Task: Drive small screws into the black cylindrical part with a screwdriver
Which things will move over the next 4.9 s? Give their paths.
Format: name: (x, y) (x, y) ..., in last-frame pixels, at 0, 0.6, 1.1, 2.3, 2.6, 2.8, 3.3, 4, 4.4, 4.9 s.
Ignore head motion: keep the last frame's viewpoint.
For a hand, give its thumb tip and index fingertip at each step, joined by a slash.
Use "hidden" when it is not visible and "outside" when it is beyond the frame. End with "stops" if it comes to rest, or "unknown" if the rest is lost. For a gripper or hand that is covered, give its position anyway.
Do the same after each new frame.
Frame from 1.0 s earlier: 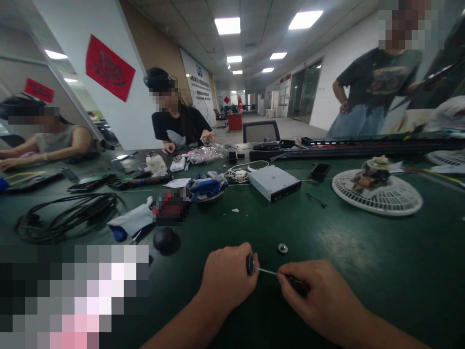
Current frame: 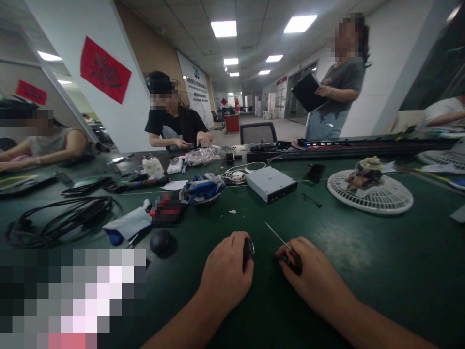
black cylindrical part: (248, 249) (258, 256) (265, 263) (271, 276) (269, 268) (268, 269) (269, 274) (243, 244) (246, 245) (249, 248)
screwdriver with dark red handle: (286, 246) (293, 247) (294, 248) (291, 253) (291, 253) (291, 251) (289, 251) (282, 255) (281, 256) (282, 264)
small round metal end cap: (278, 256) (273, 258) (273, 264) (278, 278) (277, 270) (274, 270) (263, 257) (249, 242) (252, 243) (254, 248)
left hand: (245, 257)/(251, 243) (259, 263)/(265, 249) (268, 272)/(273, 254) (274, 283)/(279, 266) (273, 279)/(277, 262) (270, 276)/(276, 262) (272, 283)/(280, 266) (245, 247)/(248, 234) (244, 249)/(250, 237) (248, 251)/(254, 243)
right hand: (287, 261)/(281, 260) (280, 262)/(281, 263) (281, 267)/(285, 269) (286, 276)/(291, 275) (283, 275)/(291, 273) (281, 273)/(291, 271) (281, 269)/(291, 271) (281, 258)/(279, 267) (281, 263)/(266, 254) (281, 267)/(266, 259)

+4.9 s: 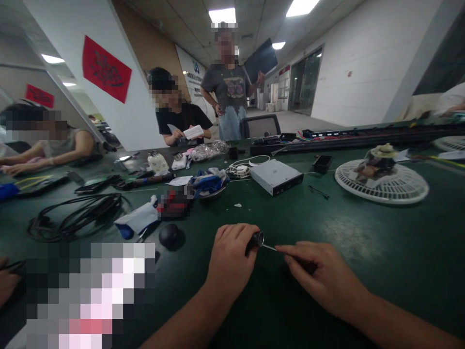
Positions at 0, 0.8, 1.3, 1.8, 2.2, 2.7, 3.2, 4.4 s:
black cylindrical part: (255, 240) (255, 240) (253, 237) (255, 241) (258, 244) (269, 252) (268, 253) (245, 234)
screwdriver with dark red handle: (289, 255) (289, 251) (289, 248) (288, 257) (291, 243) (301, 238) (292, 244) (290, 247)
small round metal end cap: (261, 239) (260, 239) (258, 234) (262, 240) (265, 242) (278, 252) (277, 252) (251, 232)
left hand: (254, 243)/(260, 235) (253, 242)/(260, 233) (253, 241)/(256, 230) (255, 244)/(260, 235) (259, 249)/(265, 239) (269, 261)/(276, 247) (269, 260)/(275, 246) (248, 237)/(250, 227)
right hand: (288, 258)/(272, 251) (289, 256)/(278, 246) (296, 269)/(292, 265) (298, 273)/(290, 269) (295, 265)/(290, 261) (292, 259)/(290, 256) (289, 262)/(291, 264) (288, 251)/(278, 240)

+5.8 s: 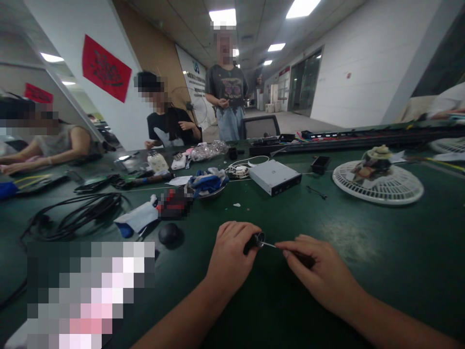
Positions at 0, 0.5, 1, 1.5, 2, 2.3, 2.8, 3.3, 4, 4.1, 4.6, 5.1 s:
black cylindrical part: (254, 240) (254, 240) (255, 243) (255, 243) (250, 236) (253, 237) (268, 252) (272, 261) (271, 254) (260, 243) (249, 238) (254, 240)
screwdriver with dark red handle: (288, 252) (290, 246) (288, 253) (288, 250) (292, 238) (291, 236) (299, 238) (295, 236) (294, 236) (293, 233) (285, 249) (287, 252)
small round metal end cap: (260, 239) (260, 238) (263, 241) (263, 241) (282, 246) (281, 247) (280, 251) (282, 261) (279, 254) (268, 242) (255, 236) (260, 241)
left hand: (255, 243)/(261, 235) (254, 243)/(262, 235) (257, 245)/(265, 236) (257, 245)/(265, 235) (253, 241)/(258, 228) (257, 242)/(259, 226) (272, 262)/(274, 243) (276, 271)/(284, 255) (272, 261)/(279, 244) (263, 250)/(268, 237) (249, 240)/(251, 231) (253, 244)/(261, 236)
right hand: (286, 252)/(272, 248) (288, 249)/(276, 243) (286, 253)/(272, 248) (286, 251)/(273, 246) (288, 243)/(281, 231) (282, 253)/(287, 251) (285, 249)/(281, 250) (284, 258)/(289, 255) (286, 247)/(291, 256) (289, 241)/(289, 253) (286, 251)/(272, 243) (286, 252)/(273, 249)

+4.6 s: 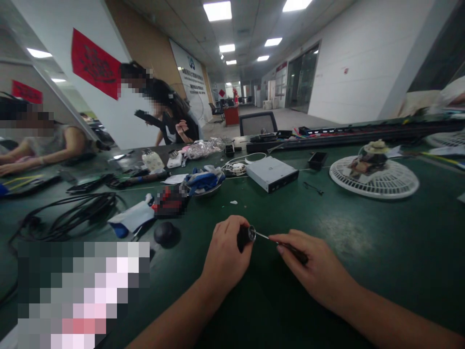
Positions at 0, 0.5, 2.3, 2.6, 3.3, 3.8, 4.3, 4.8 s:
black cylindrical part: (246, 236) (250, 238) (239, 224) (239, 223) (240, 221) (247, 254) (254, 251) (252, 256)
screwdriver with dark red handle: (281, 245) (284, 248) (284, 220) (281, 218) (268, 228) (274, 219) (276, 225) (273, 236)
small round metal end cap: (251, 234) (256, 238) (262, 237) (263, 237) (264, 239) (265, 240) (261, 244) (259, 252)
left hand: (246, 237)/(248, 229) (249, 242)/(257, 234) unknown
right hand: (282, 248)/(268, 240) (283, 248)/(270, 246) (282, 237)/(273, 220) (271, 236)/(272, 220) (263, 251)/(258, 236) (267, 244)/(268, 239) (267, 248)/(263, 240) (264, 255)/(257, 247)

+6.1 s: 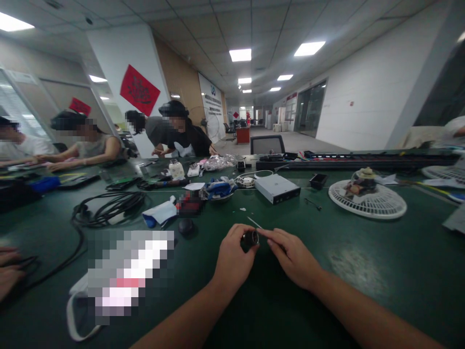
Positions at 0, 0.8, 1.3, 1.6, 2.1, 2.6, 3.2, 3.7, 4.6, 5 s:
black cylindrical part: (248, 239) (245, 240) (247, 243) (248, 242) (248, 243) (241, 236) (252, 242) (253, 245) (259, 249) (259, 248)
screwdriver with dark red handle: (266, 233) (277, 239) (278, 241) (279, 239) (277, 243) (285, 225) (266, 238) (273, 232) stops
small round metal end cap: (255, 238) (251, 240) (254, 242) (257, 243) (256, 242) (261, 249) (263, 248) stops
left hand: (254, 245)/(257, 234) (250, 245)/(251, 231) (252, 248)/(254, 235) (254, 249)/(257, 237) (254, 250)/(257, 236) (248, 239)/(247, 224) (255, 249)/(259, 236) (247, 253)/(260, 238) (252, 255)/(265, 246) (256, 255)/(270, 244)
right hand: (269, 242)/(257, 231) (281, 242)/(276, 243) (281, 240)/(277, 244) (283, 238)/(279, 244) (281, 243)/(275, 246) (284, 229)/(281, 223) (268, 255)/(267, 250) (266, 253)/(271, 246) (269, 251)/(271, 246) (270, 248)/(273, 246)

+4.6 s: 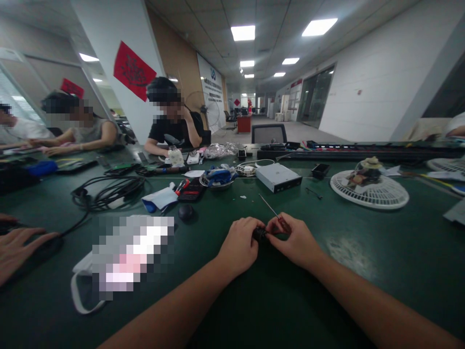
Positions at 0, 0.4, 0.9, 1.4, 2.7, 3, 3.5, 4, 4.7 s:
black cylindrical part: (259, 235) (258, 234) (258, 234) (240, 219) (249, 226) (237, 214) (247, 224) (251, 226) (257, 233)
screwdriver with dark red handle: (278, 217) (277, 218) (276, 219) (273, 226) (278, 226) (274, 218) (275, 218) (278, 217) (286, 215)
small round metal end cap: (266, 234) (265, 234) (265, 235) (245, 218) (272, 235) (272, 235) (271, 230) (272, 227) (267, 229)
left hand: (252, 240)/(265, 232) (256, 240)/(270, 230) (258, 239)/(271, 230) (244, 224)/(246, 213) (248, 231)/(256, 218) (242, 216)/(237, 206) (249, 229)/(251, 214) (251, 233)/(256, 220) (260, 239)/(266, 228)
right hand: (269, 237)/(271, 232) (270, 234)/(272, 232) (267, 233)/(274, 233) (273, 229)/(264, 224) (277, 229)/(270, 228) (274, 221)/(271, 223) (273, 232)/(275, 232) (274, 230)/(276, 230) (272, 230)/(284, 230)

